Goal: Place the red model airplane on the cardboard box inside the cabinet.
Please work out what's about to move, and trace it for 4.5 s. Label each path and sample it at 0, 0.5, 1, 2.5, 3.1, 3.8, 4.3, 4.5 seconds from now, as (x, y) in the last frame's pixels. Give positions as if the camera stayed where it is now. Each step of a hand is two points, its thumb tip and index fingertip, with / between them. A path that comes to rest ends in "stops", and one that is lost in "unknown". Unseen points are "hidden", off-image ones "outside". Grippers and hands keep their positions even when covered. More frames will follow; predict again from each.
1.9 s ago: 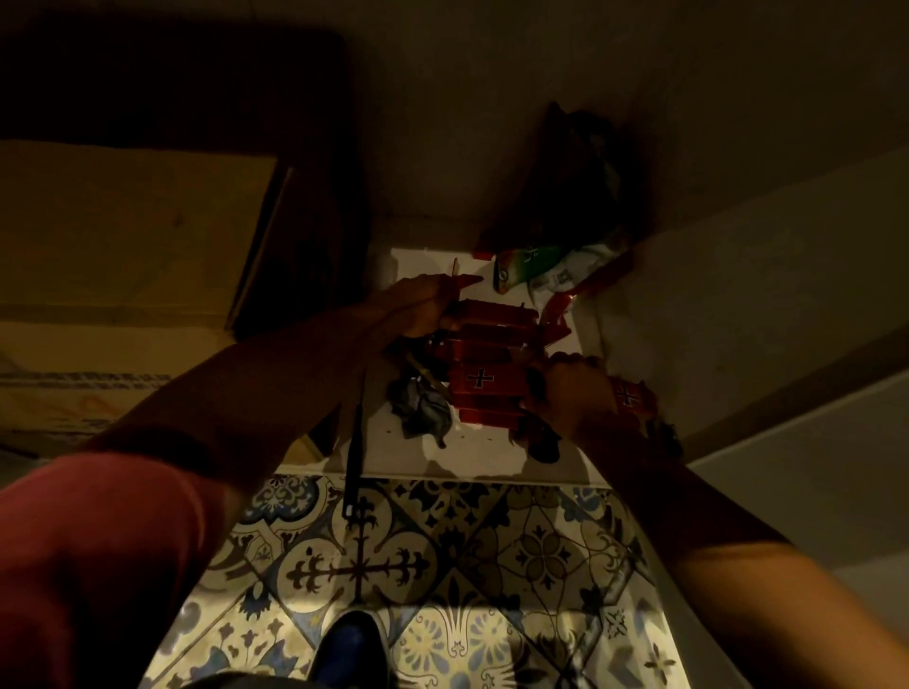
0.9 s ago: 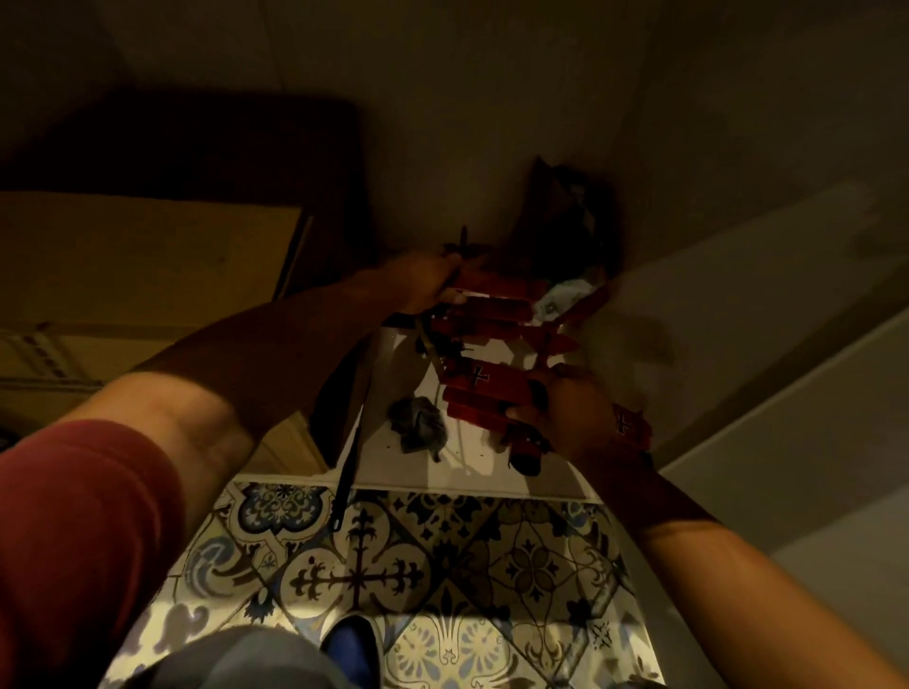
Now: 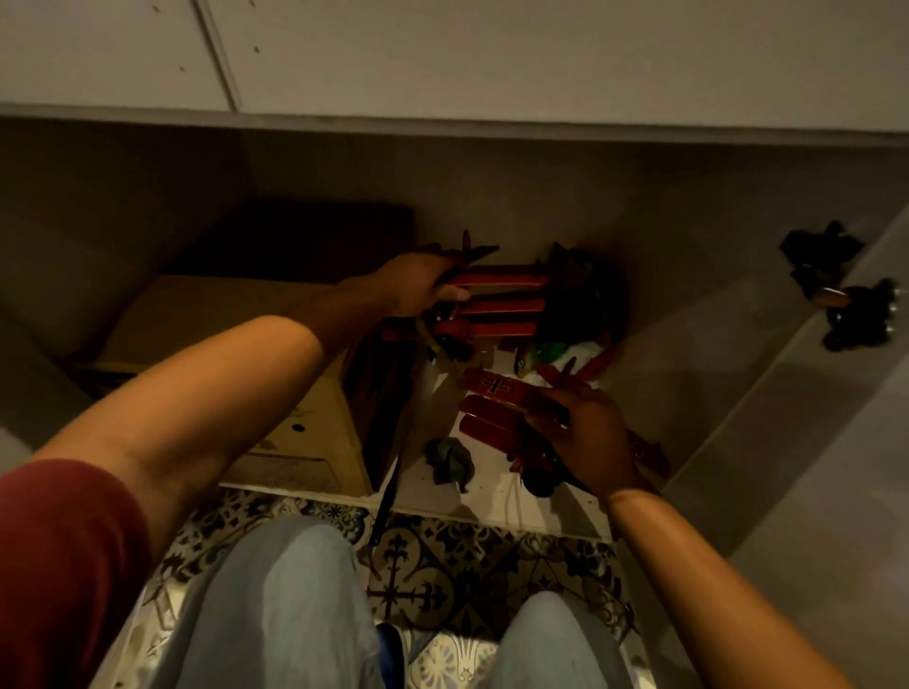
red model triplane: (457, 303) (401, 279) (297, 270) (150, 293) (140, 301) (143, 300) (157, 300) (162, 301)
red model triplane: (551, 423) (544, 410) (531, 377) (366, 252) (300, 261) (275, 278) (284, 286) (284, 286)
left hand: (465, 295)/(463, 279) (414, 255)/(413, 238) (309, 251)/(312, 212) (139, 286)/(147, 252) (128, 289)/(141, 261) (149, 275)/(168, 257) (131, 269)/(150, 259) (159, 291)/(159, 273)
right hand: (528, 413)/(530, 390) (518, 400)/(521, 376) (503, 376)/(505, 344) (332, 225)/(341, 211) (257, 227)/(265, 216) (263, 249)/(272, 224) (272, 260)/(287, 229) (308, 288)/(324, 261)

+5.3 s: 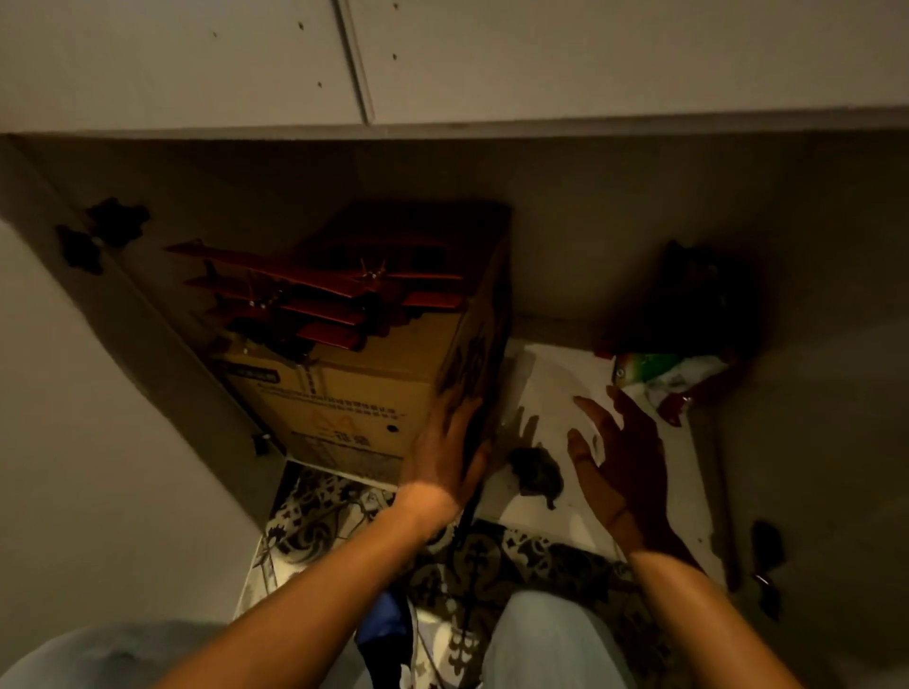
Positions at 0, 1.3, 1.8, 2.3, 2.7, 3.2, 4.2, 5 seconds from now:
blue-handled cup brush: (493, 433) (482, 457) (485, 468) (497, 463) (528, 411) (458, 351) (247, 267) (250, 248)
crumpled gray cloth: (535, 472) (527, 464) (541, 493) (545, 472) (573, 399) (551, 333) (398, 307) (408, 317)
left hand: (488, 446)/(476, 402) (484, 518)/(481, 477) (465, 528)/(468, 499) (460, 531)/(460, 530) (464, 492)/(470, 500) (404, 439)/(412, 452) (214, 324)/(234, 331) (203, 294)/(224, 314)
right hand: (575, 436)/(583, 397) (521, 483)/(520, 461) (546, 496)/(550, 493) (549, 479)/(546, 482) (575, 433)/(580, 412) (554, 362)/(556, 336) (405, 336)/(399, 315) (418, 339)/(413, 321)

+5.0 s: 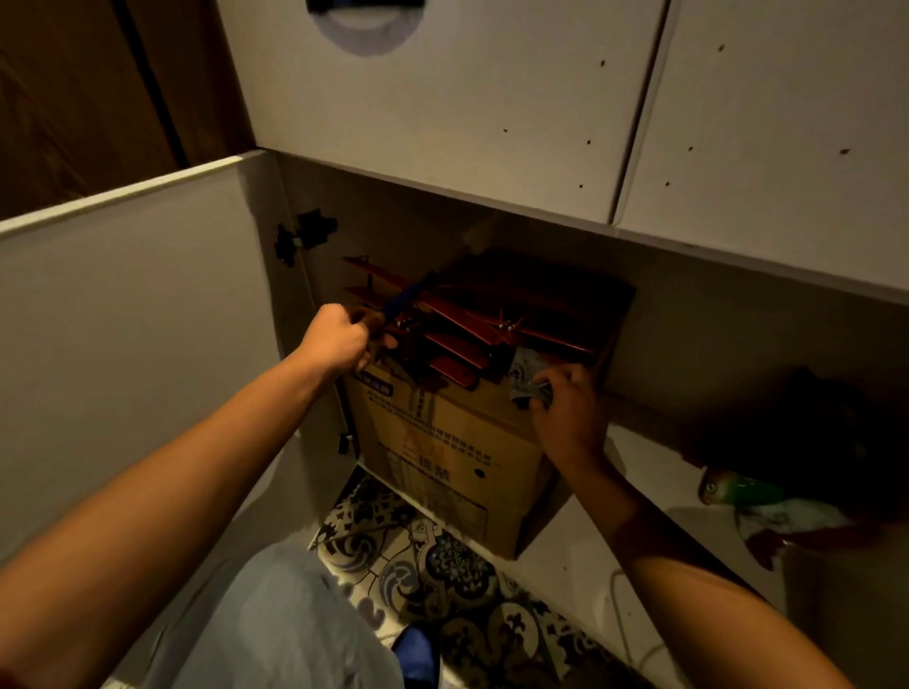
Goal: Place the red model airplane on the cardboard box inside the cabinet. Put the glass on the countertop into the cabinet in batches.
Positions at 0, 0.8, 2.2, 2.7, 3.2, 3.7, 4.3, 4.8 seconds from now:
crumpled gray cloth: (530, 376) (515, 386) (513, 385) (521, 395) (521, 395) (521, 395) (521, 395) hidden
left hand: (377, 313)/(385, 334) (394, 282)/(393, 281) (413, 314)/(416, 288) (395, 354)/(396, 341) (472, 437)/(481, 387) (514, 429)/(513, 384) (531, 395)/(519, 355) outside/(573, 110)
right hand: (538, 402)/(537, 384) (519, 407)/(525, 412) (524, 414)/(518, 406) (563, 400)/(557, 399) (604, 470)/(637, 422) (626, 476)/(668, 424) (745, 494)/(779, 454) unknown

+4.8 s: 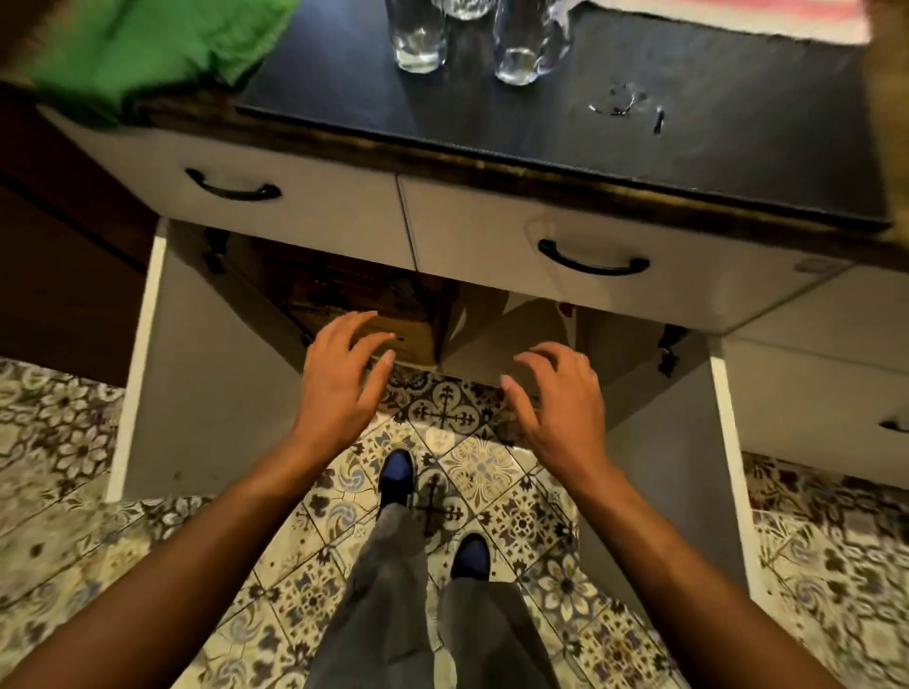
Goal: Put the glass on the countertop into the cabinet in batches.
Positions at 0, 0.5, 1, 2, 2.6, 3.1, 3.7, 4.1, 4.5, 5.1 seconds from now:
small glass pitcher with handle: (525, 40) (525, 40) (525, 40) (525, 40) (525, 40) (525, 40) outside outside outside outside
slim clear drinking glass: (418, 31) (418, 31) (418, 31) (418, 31) (418, 31) (418, 31) (425, 8) stops
left hand: (388, 354)/(388, 339) (296, 288)/(304, 252) (222, 121)/(235, 71) outside outside outside outside outside outside outside
right hand: (508, 377)/(520, 359) (479, 323)/(495, 292) (475, 148)/(514, 90) outside outside (507, 6)/outside outside outside outside outside

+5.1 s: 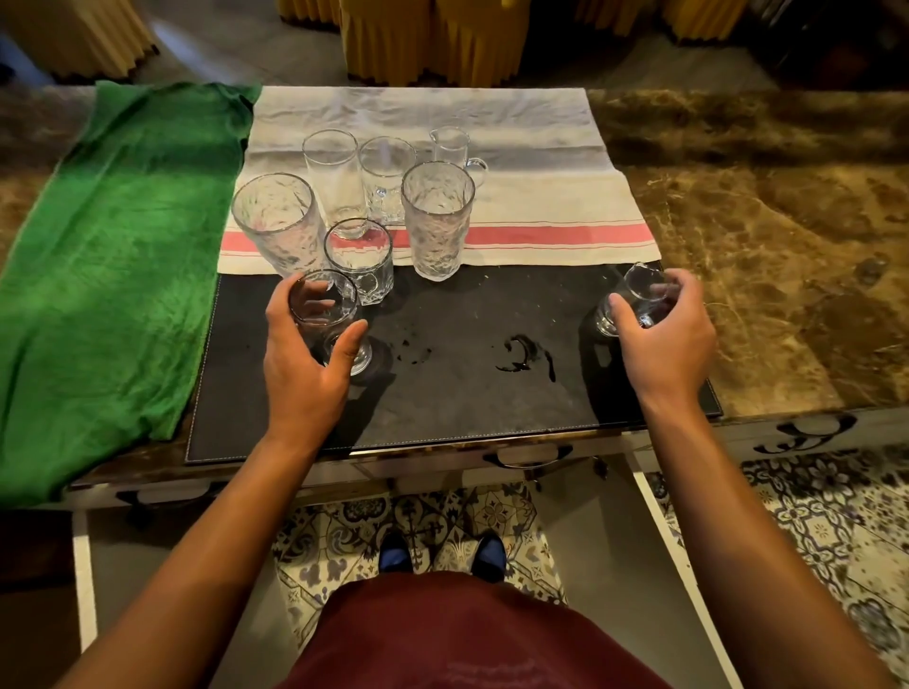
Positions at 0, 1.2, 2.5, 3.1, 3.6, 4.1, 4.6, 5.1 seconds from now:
small glass pitcher with handle: (633, 301) (606, 290) stops
tall textured glass tumbler: (438, 220) (437, 218) (412, 333) stops
small glass pitcher with handle: (450, 149) (450, 149) (450, 149) (450, 149) (450, 149) (448, 166) (453, 166) (461, 170)
left hand: (362, 320)/(302, 275) (353, 320)/(292, 271) (343, 317)/(284, 262) stops
right hand: (614, 292)/(670, 268) (408, 221)/(467, 161) (397, 366)/(434, 281) (462, 237)/(469, 220) (475, 157)/(485, 141) (474, 160)/(472, 171) (466, 177)/(465, 192) (472, 179)/(467, 195)

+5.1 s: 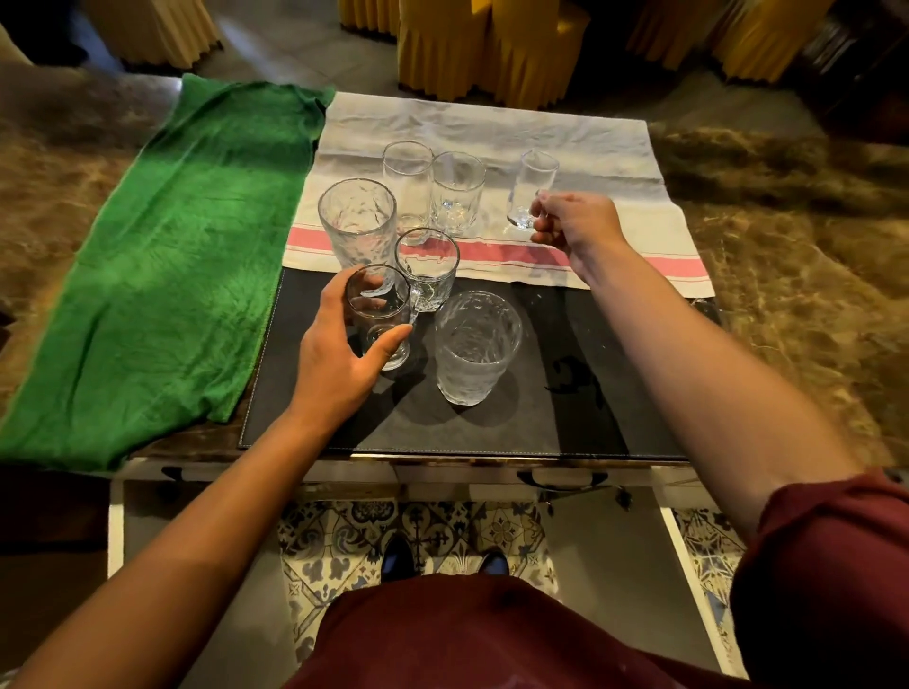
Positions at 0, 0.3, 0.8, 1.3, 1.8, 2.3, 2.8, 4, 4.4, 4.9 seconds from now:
slim clear drinking glass: (382, 315) (380, 314) (382, 312) (381, 312) (381, 312) (380, 313) (344, 348) (314, 389) (320, 387) (337, 369)
tall textured glass tumbler: (474, 348) (474, 348) (474, 348) (474, 348) (474, 348) (472, 344) (473, 341) (314, 290) (300, 288) (299, 286)
small glass pitcher with handle: (533, 190) (554, 206) (622, 297) (639, 337) stops
left hand: (406, 323)/(362, 268) (407, 324)/(361, 269) (407, 321)/(359, 268) (406, 321)/(360, 269) (406, 321)/(358, 269) (404, 323)/(358, 266) (372, 357)/(329, 302) (339, 414)/(297, 349) (340, 409)/(299, 346) (361, 389)/(321, 330)
right hand: (538, 200)/(531, 214) (574, 226)/(560, 239) (643, 325)/(626, 333) (660, 364)/(641, 372) (674, 355)/(678, 352) (468, 363)/(500, 291) (452, 374)/(489, 289) (298, 326)/(317, 245) (283, 323)/(297, 234) (445, 256)/(452, 234)

